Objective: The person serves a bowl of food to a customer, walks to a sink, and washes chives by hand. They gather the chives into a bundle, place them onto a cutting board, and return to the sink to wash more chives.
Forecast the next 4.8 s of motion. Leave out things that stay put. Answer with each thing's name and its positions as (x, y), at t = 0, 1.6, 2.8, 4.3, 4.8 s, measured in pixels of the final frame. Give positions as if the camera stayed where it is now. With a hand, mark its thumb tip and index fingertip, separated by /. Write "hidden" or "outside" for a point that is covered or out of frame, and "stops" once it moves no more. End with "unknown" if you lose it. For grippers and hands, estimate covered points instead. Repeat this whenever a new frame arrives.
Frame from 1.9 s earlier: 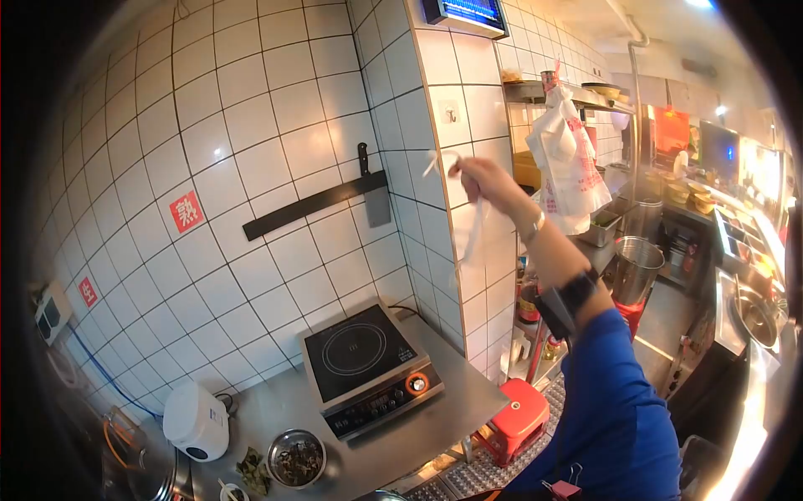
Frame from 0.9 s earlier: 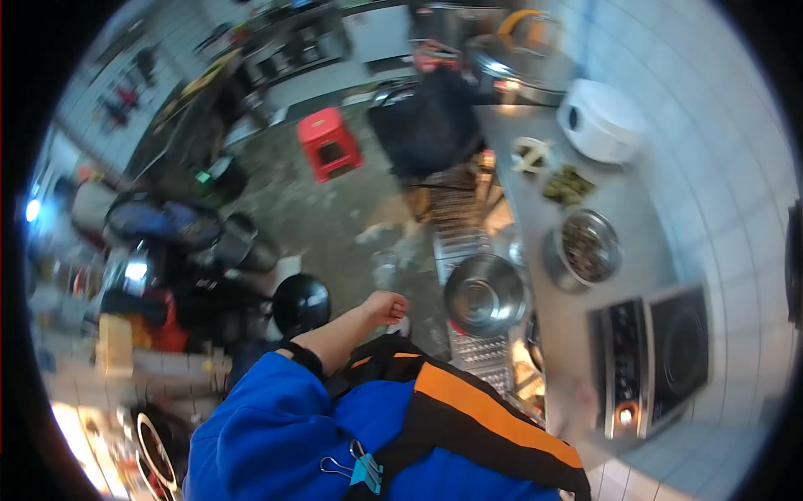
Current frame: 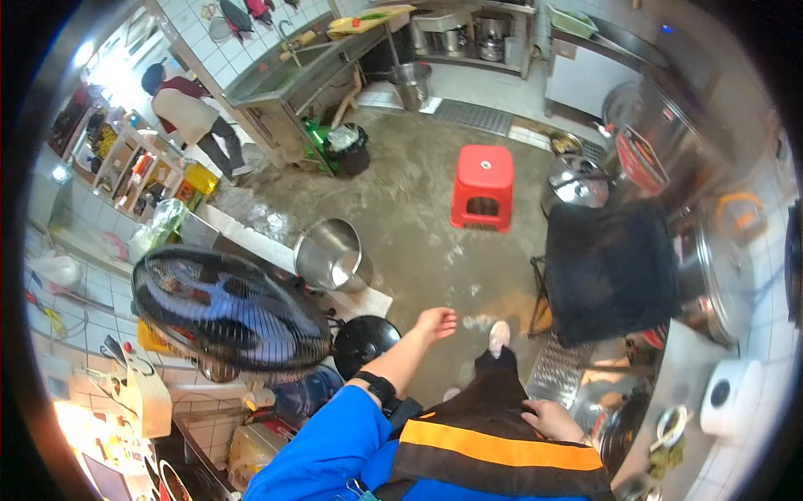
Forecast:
left hand: (447, 309)/(453, 312) (329, 125)/(333, 124) (297, 107)/(299, 111) (295, 98)/(295, 104) (297, 95)/(297, 99)
right hand: (525, 412)/(525, 401) outside (295, 81)/(293, 83) (302, 85)/(303, 85) (293, 95)/(294, 96)

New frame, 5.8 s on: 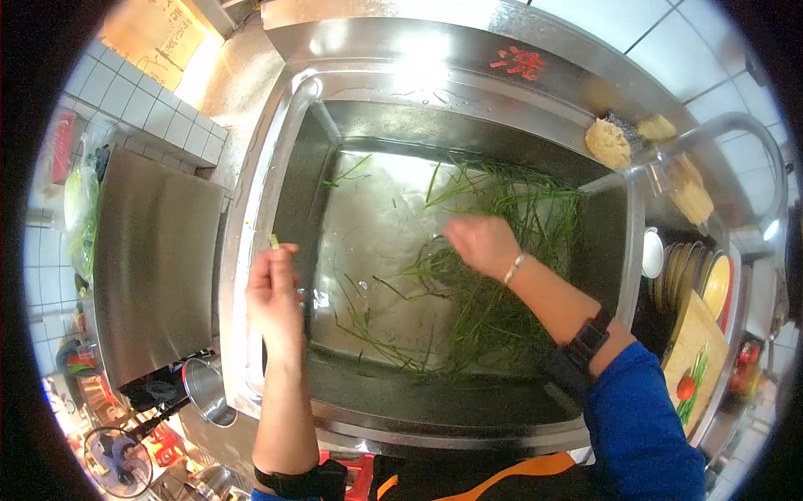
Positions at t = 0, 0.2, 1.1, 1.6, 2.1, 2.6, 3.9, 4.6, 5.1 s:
bundle of green chives: (284, 269) (368, 313) (372, 283) (357, 299) (356, 277) (370, 271) (373, 273) (373, 281) (381, 283)
left hand: (287, 254)/(301, 254) (355, 275)/(363, 274) (371, 277)/(374, 274) (350, 266)/(355, 272) (355, 264)/(361, 264) (351, 260)/(357, 262) (338, 258)/(342, 260) (340, 259)/(344, 258) (352, 258)/(355, 259)
right hand: (451, 241)/(454, 237) (424, 210)/(424, 208) (375, 282)/(380, 283) (404, 293)/(411, 293) (390, 262)/(387, 268) (388, 279)/(389, 286) (384, 246)/(387, 254) (389, 283)/(392, 282) (412, 246)/(413, 246)

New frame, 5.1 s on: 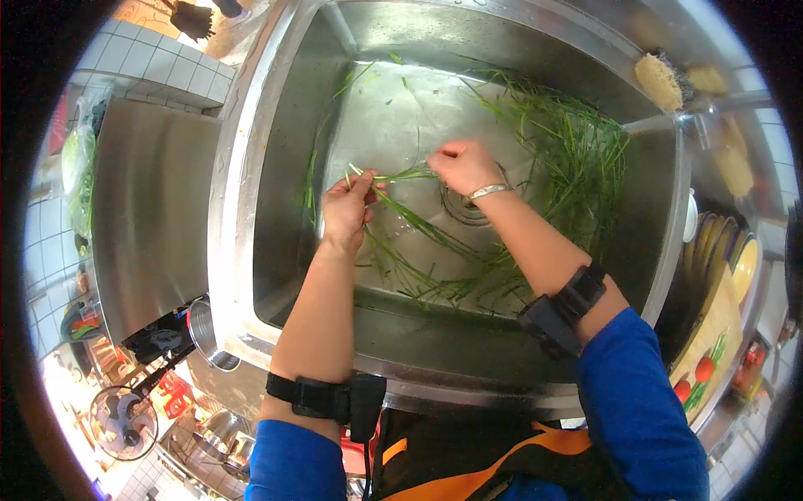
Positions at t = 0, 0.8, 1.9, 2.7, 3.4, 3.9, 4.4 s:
bundle of green chives: (399, 204) (384, 200) (389, 198) (383, 192) (390, 187) (392, 186) (359, 142)
left hand: (366, 174)/(370, 176) (342, 173)/(343, 175) (346, 172)/(349, 175) (327, 172)/(330, 174) (326, 171)/(330, 173) (335, 168)/(341, 168) (304, 142)/(313, 136)
right hand: (437, 163)/(437, 164) (453, 167)/(453, 168) (398, 188)/(395, 187) (463, 204)/(462, 209) (462, 190)/(464, 197) (462, 139)/(463, 130) (461, 154)/(463, 157)

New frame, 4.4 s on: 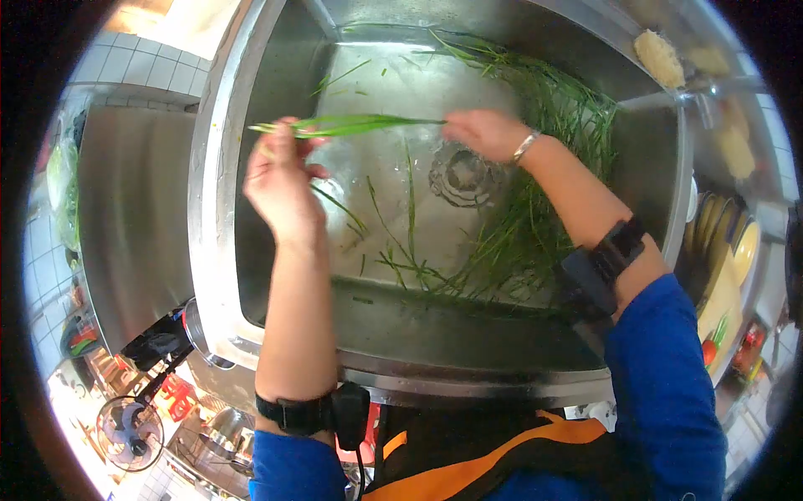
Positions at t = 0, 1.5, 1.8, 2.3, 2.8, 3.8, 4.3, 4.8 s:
bundle of green chives: (339, 127) (374, 231) (374, 228) (292, 188) (274, 230) (326, 240) (325, 232) (306, 225)
left hand: (279, 130)/(288, 124) (405, 189)/(399, 188) (392, 185)/(390, 179) (246, 110)/(267, 118) (300, 168)/(303, 173) (346, 177)/(351, 187) (344, 169)/(345, 169) (320, 167)/(328, 173)
right hand: (450, 133)/(453, 136) (420, 149)/(414, 145) (437, 121)/(435, 114) (409, 172)/(409, 184) (373, 237)/(383, 239) (385, 179)/(378, 185) (383, 219)/(386, 230) (439, 228)/(438, 210)

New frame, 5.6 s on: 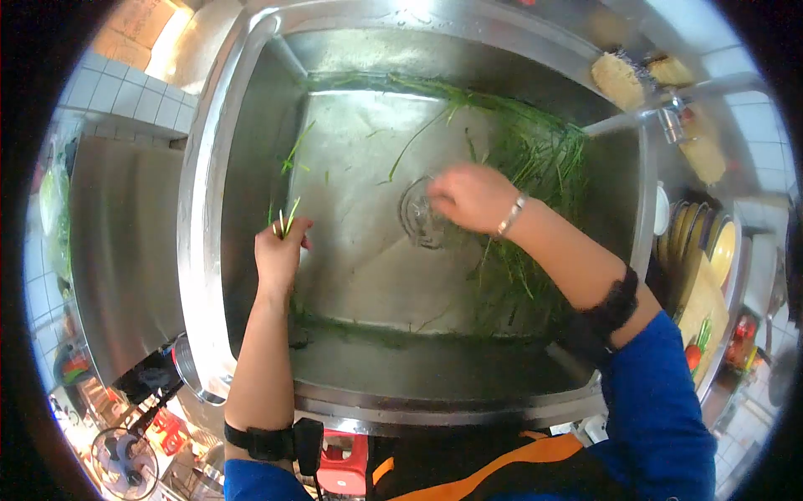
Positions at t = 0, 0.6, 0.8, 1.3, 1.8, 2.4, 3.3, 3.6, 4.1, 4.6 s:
bundle of green chives: (287, 253) (288, 252) (288, 254) (292, 266) (300, 265) (303, 274) (306, 274) stops
left hand: (303, 221)/(308, 228) (307, 222)/(311, 226) (306, 222)/(311, 226) (307, 219)/(312, 219) (323, 223)/(319, 220) (332, 241)/(322, 233) (336, 242)/(330, 238) (331, 238)/(325, 236) (338, 236)/(341, 239) (335, 234)/(333, 235)
right hand: (448, 204)/(449, 198) (427, 224)/(422, 212) (418, 110)/(424, 107) (352, 207)/(351, 204) (336, 221)/(340, 220) (357, 189)/(362, 191) (350, 212)/(342, 208) (349, 233)/(349, 234) (340, 225)/(336, 217) (344, 242)/(350, 240)

